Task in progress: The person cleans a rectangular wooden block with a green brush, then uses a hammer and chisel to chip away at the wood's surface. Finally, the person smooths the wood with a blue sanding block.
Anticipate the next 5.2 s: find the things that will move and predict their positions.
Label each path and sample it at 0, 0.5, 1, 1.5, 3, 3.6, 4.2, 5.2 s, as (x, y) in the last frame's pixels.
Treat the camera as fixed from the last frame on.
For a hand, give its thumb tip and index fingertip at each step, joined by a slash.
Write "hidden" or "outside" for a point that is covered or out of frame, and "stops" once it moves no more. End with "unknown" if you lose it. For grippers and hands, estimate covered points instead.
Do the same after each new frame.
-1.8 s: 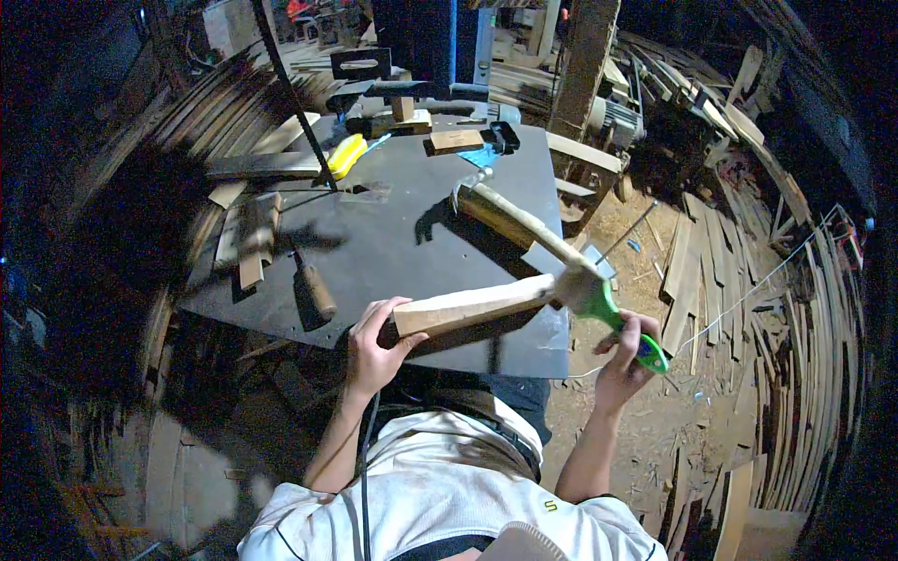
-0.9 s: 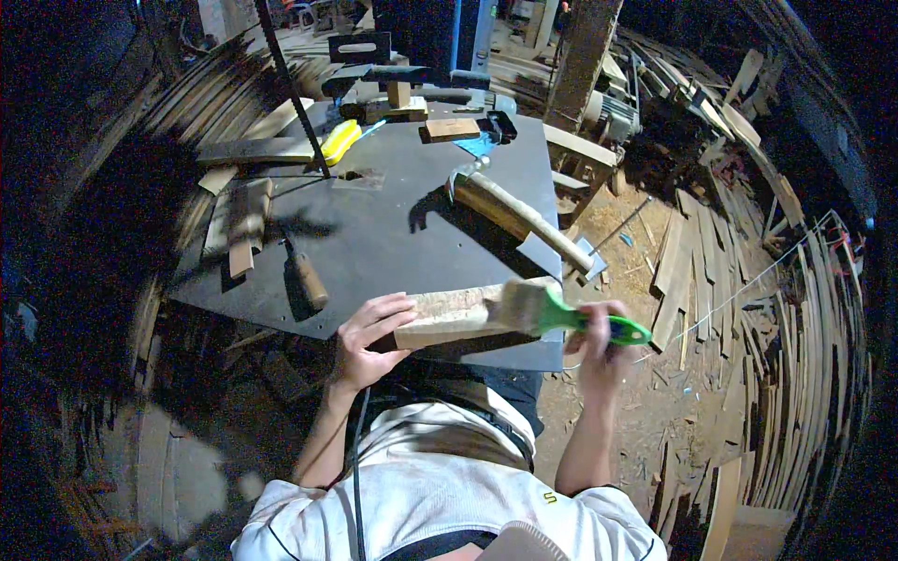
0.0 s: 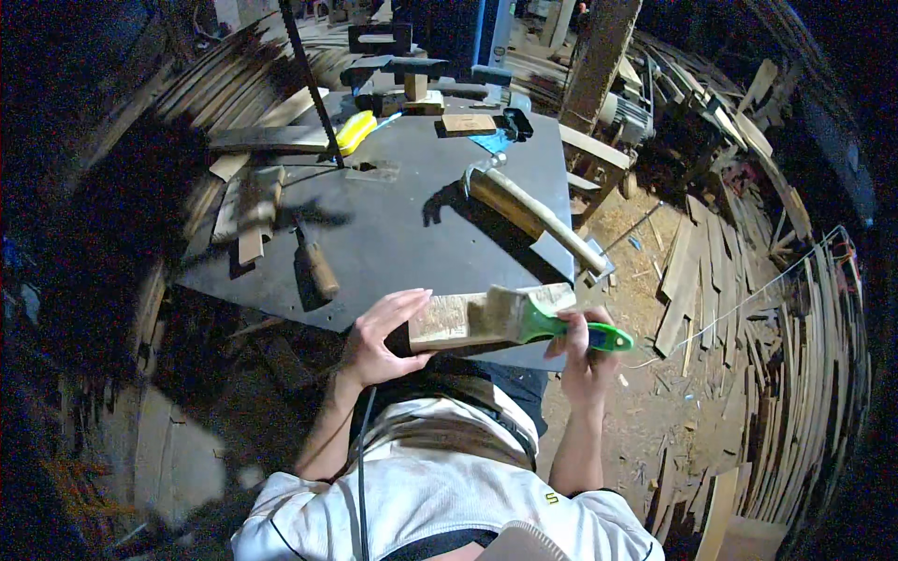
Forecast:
rectangular wooden block: (480, 318) (468, 318) (464, 318) (462, 318) (479, 319) (487, 309) (554, 333) (489, 313)
green paintbrush: (550, 325) (539, 329) (538, 323) (537, 323) (572, 331) (480, 325) (477, 317) (651, 351)
left hand: (426, 350)/(430, 297) (425, 346)/(432, 296) (429, 346)/(428, 289) (434, 344)/(428, 289) (426, 340)/(420, 308) (424, 325)/(406, 266) (427, 326)/(411, 273) (428, 323)/(414, 298)
right hand: (591, 315)/(575, 318) (575, 319)/(559, 324) (572, 312)/(560, 315) (584, 318)/(571, 318) (610, 329)/(594, 332) (508, 322)/(509, 328) (516, 313)/(507, 313) (688, 357)/(673, 356)

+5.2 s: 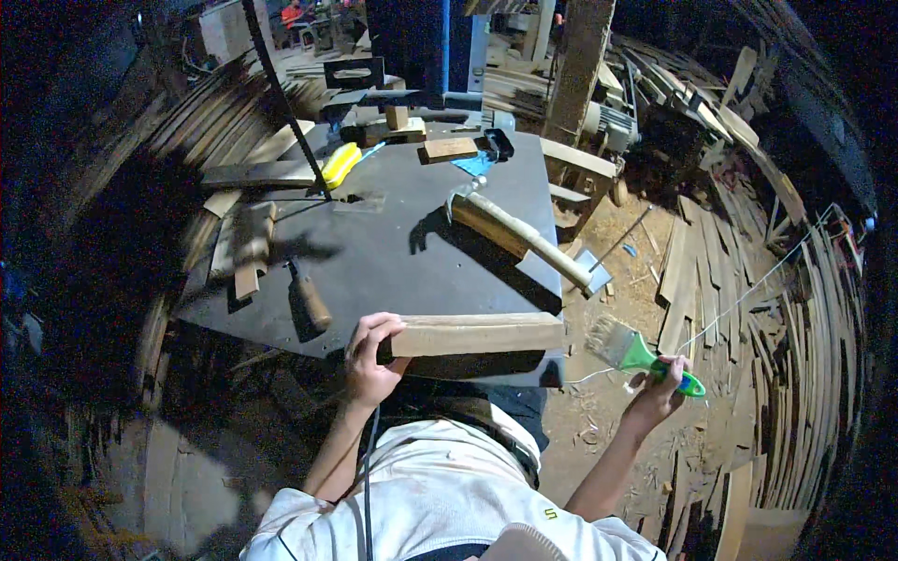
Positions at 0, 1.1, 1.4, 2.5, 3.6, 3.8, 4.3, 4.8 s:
rectangular wooden block: (477, 334) (473, 336) (471, 338) (478, 334) (463, 310) (467, 312) (449, 301) (444, 301)
green paintbrush: (643, 358) (614, 350) (555, 354) (595, 361) (565, 318) (584, 313) (558, 323) (550, 322)
left hand: (419, 347)/(403, 324) (431, 360)/(405, 306) (432, 359)/(408, 306) (410, 325)/(413, 311) (435, 349)/(414, 315) (436, 350)/(415, 316) (395, 315)/(387, 305) (419, 345)/(391, 296)
right hand: (681, 359)/(666, 360) (641, 342)/(627, 347) (600, 352)/(586, 355) (632, 363)/(617, 365) (600, 329)/(586, 324) (604, 324)/(590, 321) (592, 326)/(580, 321) (573, 329)/(566, 323)

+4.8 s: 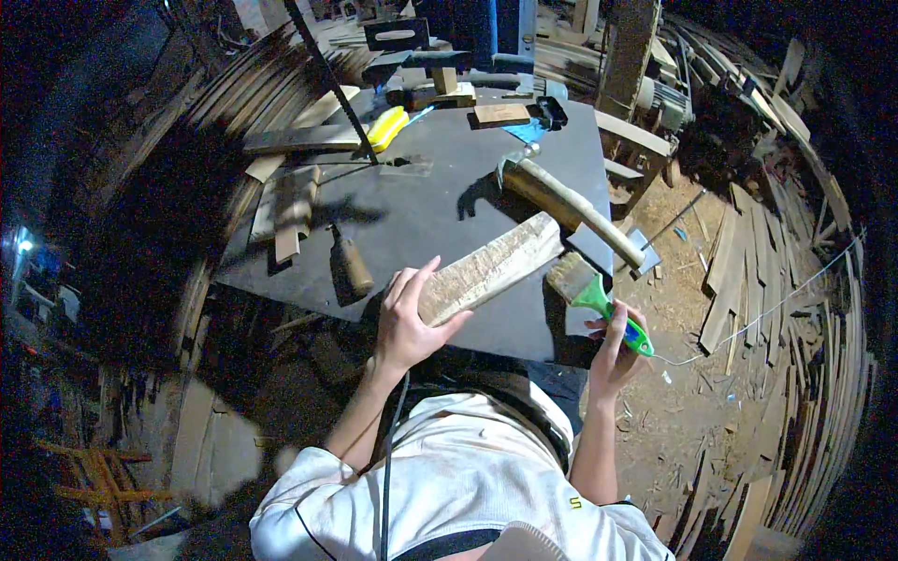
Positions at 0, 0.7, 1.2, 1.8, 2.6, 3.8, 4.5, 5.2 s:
rectangular wooden block: (491, 269) (410, 195) (422, 157) (418, 170) stops
green paintbrush: (599, 300) (597, 300) (591, 298) (528, 267) (456, 273) (453, 266) (454, 265) (391, 264)
wooden-handled chisel: (349, 257) (349, 257) (349, 257) (349, 257) (347, 249) (349, 245) (349, 243) (318, 224)
left hand: (463, 313)/(437, 261) (405, 226)/(375, 200) (413, 191)/(381, 169) (370, 242)/(336, 215) (371, 251)/(344, 235) (370, 260)/(344, 233) (363, 252)/(340, 232) (308, 263)/(299, 238)
right hand: (622, 311)/(615, 303) (619, 310)/(613, 303) (601, 309)/(604, 301) (533, 291)/(543, 275) (450, 311)/(461, 273) (446, 317)/(457, 270) (458, 305)/(466, 274) (403, 308)/(405, 252)

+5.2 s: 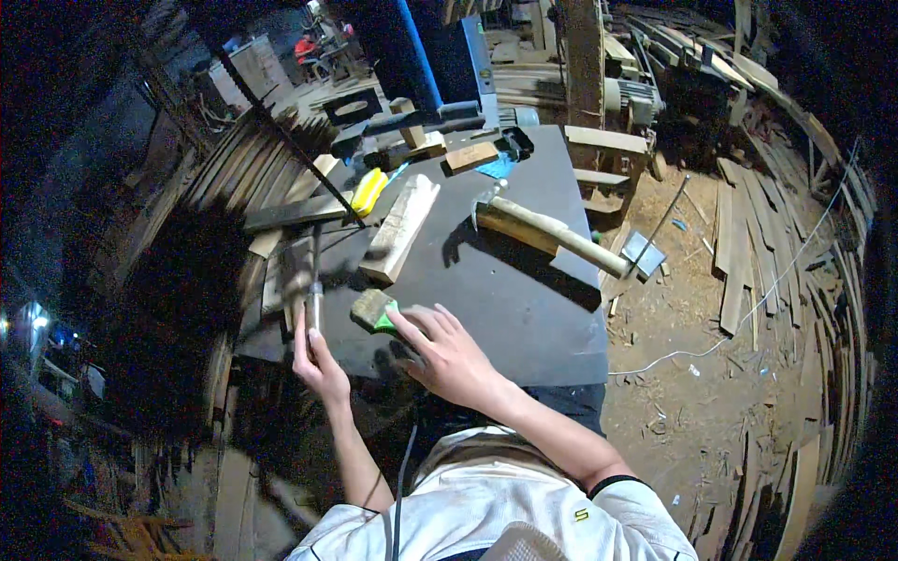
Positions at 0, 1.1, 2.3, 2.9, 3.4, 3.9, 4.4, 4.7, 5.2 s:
rectangular wooden block: (400, 229) (400, 229) (475, 272) (479, 287) (460, 275) (445, 274) stops
wooden-handled chisel: (316, 295) (507, 324) (484, 349) (505, 368) (470, 337) (506, 334) (511, 332) (516, 336) (512, 346)
claw hammer: (553, 231) (553, 231) (553, 231) (547, 225) (647, 274) (639, 298) (626, 298) stops
left hand: (315, 329)/(304, 308) (398, 276)/(355, 251) (514, 364)/(520, 313) (540, 375)/(548, 354) (525, 330)/(528, 315) (555, 341)/(538, 338) (564, 354)/(541, 339) (564, 367)/(546, 346) (563, 358)/(551, 345)
right hand: (406, 358)/(396, 308) (510, 350)/(516, 315) (509, 366)/(502, 333) (569, 254)/(589, 239) (607, 331)/(604, 317) (606, 340)/(604, 330) (590, 343)/(590, 331) stops

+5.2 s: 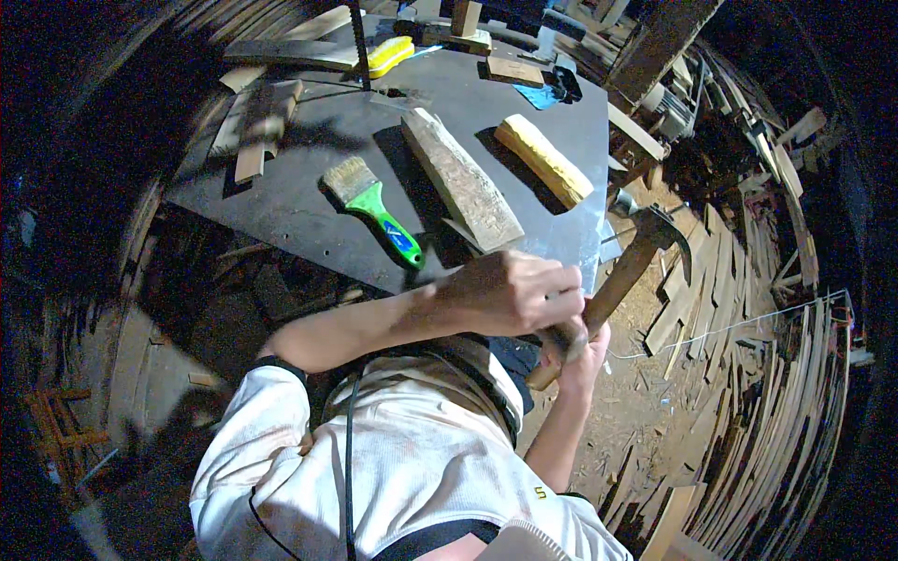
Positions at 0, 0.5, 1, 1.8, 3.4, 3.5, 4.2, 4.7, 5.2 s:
wooden-handled chisel: (511, 286) (520, 279) (536, 273) (537, 254) (527, 255) (532, 250) (518, 220) (509, 211) (536, 230)
claw hammer: (620, 285) (619, 283) (631, 272) (664, 383) (662, 414) (687, 420) (633, 349) (612, 339) (733, 444)
left hand: (560, 321)/(557, 304) (555, 344)/(561, 311) (592, 328)/(578, 297) (591, 289)/(588, 269) (570, 289)/(569, 273) (580, 281)/(571, 267) (574, 251)/(567, 236) (558, 243)/(554, 225) (582, 268)/(577, 240)
right hand: (572, 313)/(570, 301) (571, 313)/(570, 300) (600, 319)/(588, 303) (654, 449)/(644, 411) (643, 430)/(635, 394) (678, 444)/(671, 404) (631, 391)/(625, 368) (607, 378)/(598, 356) (726, 460)/(719, 420)

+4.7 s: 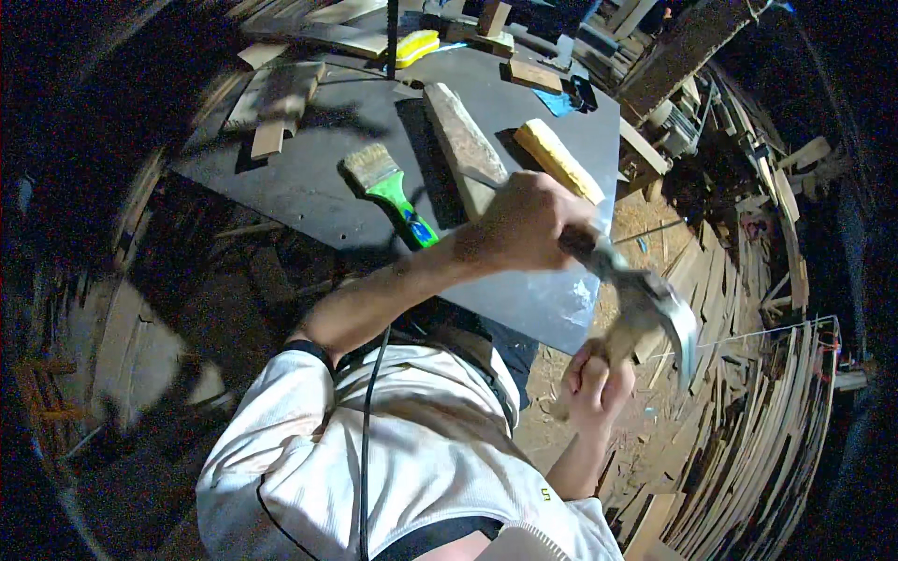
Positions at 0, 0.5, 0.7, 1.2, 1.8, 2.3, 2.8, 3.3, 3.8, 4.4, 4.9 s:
rectangular wooden block: (464, 147) (464, 147) (464, 147) (464, 147) (464, 147) (464, 147) (454, 101) (456, 146) (472, 174) stops
wooden-handled chisel: (530, 213) (557, 234) (561, 228) (557, 221) (533, 214) (515, 199) (457, 144) (484, 186) (532, 307) (555, 259) (569, 228)
claw hammer: (623, 341) (726, 445) (708, 425) (682, 432) (625, 343) (607, 326) (633, 347) (604, 346) (604, 354) (631, 350) (751, 442)
left hand: (574, 248)/(572, 230) (596, 273)/(594, 247) (603, 258)/(594, 239) (593, 257)/(589, 232) (573, 251)/(575, 228) (563, 238)/(564, 221) (455, 192)/(487, 148) (509, 219)/(513, 196) (552, 340)/(556, 326) (610, 295)/(589, 275) (617, 252)/(607, 237)
right hand: (612, 378)/(602, 358) (717, 461)/(711, 425) (677, 430)/(672, 399) (650, 419)/(631, 385) (619, 387)/(602, 372) (602, 351)/(581, 348) (626, 361)/(599, 356) (603, 353)/(577, 351) (608, 358)/(581, 356) (636, 360)/(608, 355) (761, 468)/(757, 426)

